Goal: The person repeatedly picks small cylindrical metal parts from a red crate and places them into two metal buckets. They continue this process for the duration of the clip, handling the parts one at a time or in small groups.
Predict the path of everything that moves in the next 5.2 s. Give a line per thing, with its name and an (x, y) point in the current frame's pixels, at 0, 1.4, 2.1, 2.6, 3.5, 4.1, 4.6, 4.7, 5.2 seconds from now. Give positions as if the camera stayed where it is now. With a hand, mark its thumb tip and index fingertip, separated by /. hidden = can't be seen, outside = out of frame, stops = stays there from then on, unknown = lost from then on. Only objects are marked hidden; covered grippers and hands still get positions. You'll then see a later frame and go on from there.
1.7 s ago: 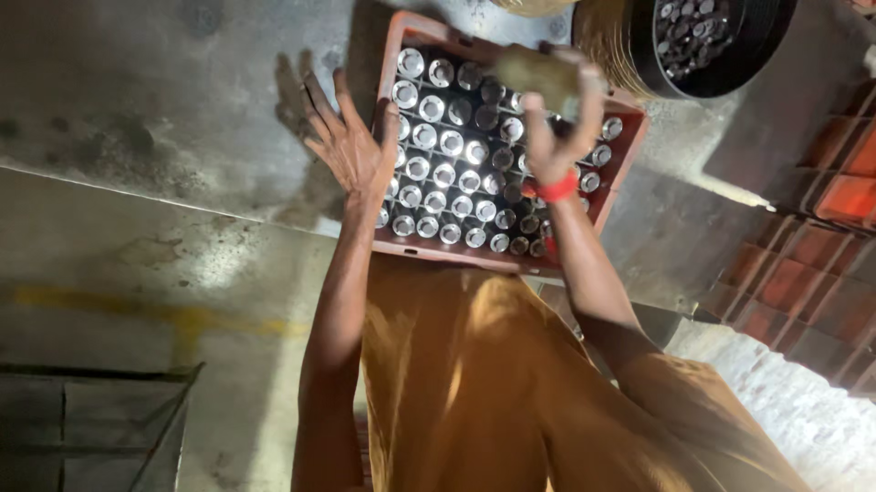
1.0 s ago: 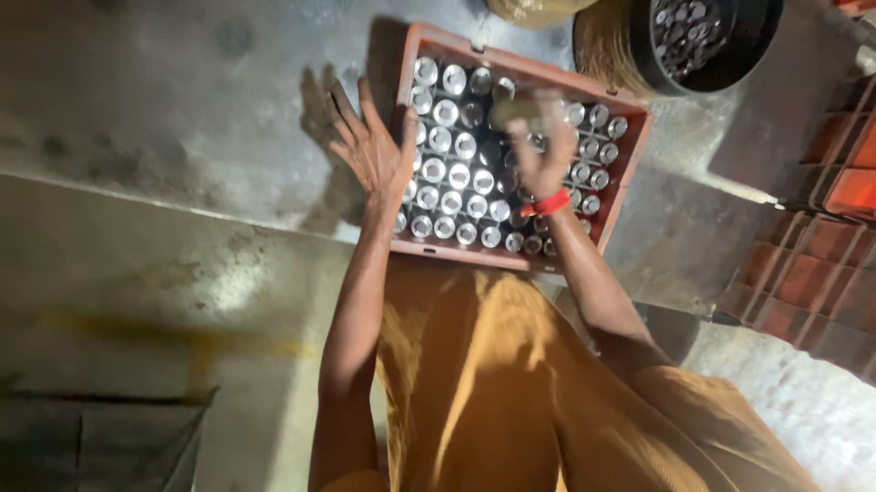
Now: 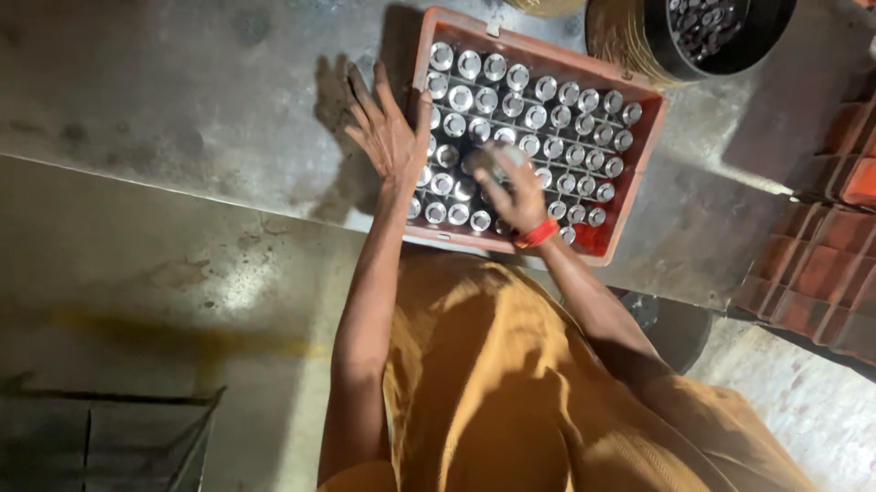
pale cylindrical tapping block: (490, 163) (503, 227) (464, 177) (439, 210) (453, 118) (462, 77) (519, 44) (471, 45) (515, 22)
left hand: (428, 95)/(378, 63) (427, 95)/(382, 70) (392, 154)/(360, 136) stops
right hand: (498, 176)/(510, 151) (493, 237)/(510, 218) (459, 193)/(470, 168) (438, 224)/(439, 208) (454, 129)/(462, 103) (466, 91)/(488, 53) (492, 69)/(520, 40) (472, 60)/(484, 35) (489, 51)/(506, 14)

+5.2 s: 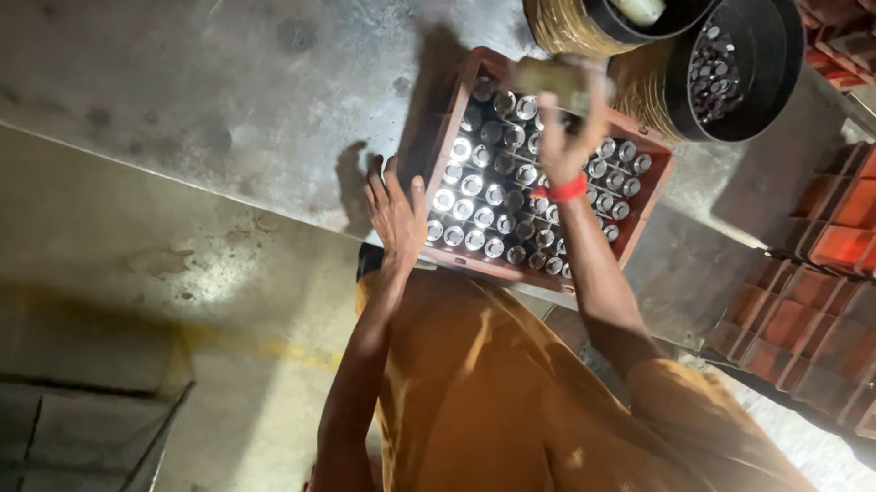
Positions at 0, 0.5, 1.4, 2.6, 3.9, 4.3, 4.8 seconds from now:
pale cylindrical tapping block: (554, 78) (517, 104) (541, 257) (599, 251) (697, 120) (691, 113) (684, 103)
red crate of metal cylinders: (537, 176) (537, 176) (537, 176) (537, 176) (528, 188) (531, 186) (567, 191)
left hand: (418, 179)/(393, 159) (416, 178)/(393, 158) (346, 304)/(327, 309) (455, 332)/(448, 330) (429, 141)/(403, 150) (409, 136)/(380, 119) (420, 147)/(395, 145)
right hand: (527, 98)/(547, 70) (523, 108)/(548, 74) (540, 268)/(549, 239) (610, 266)/(632, 241) (722, 138)/(730, 130) (599, 224)/(612, 222) (573, 199)/(560, 206)

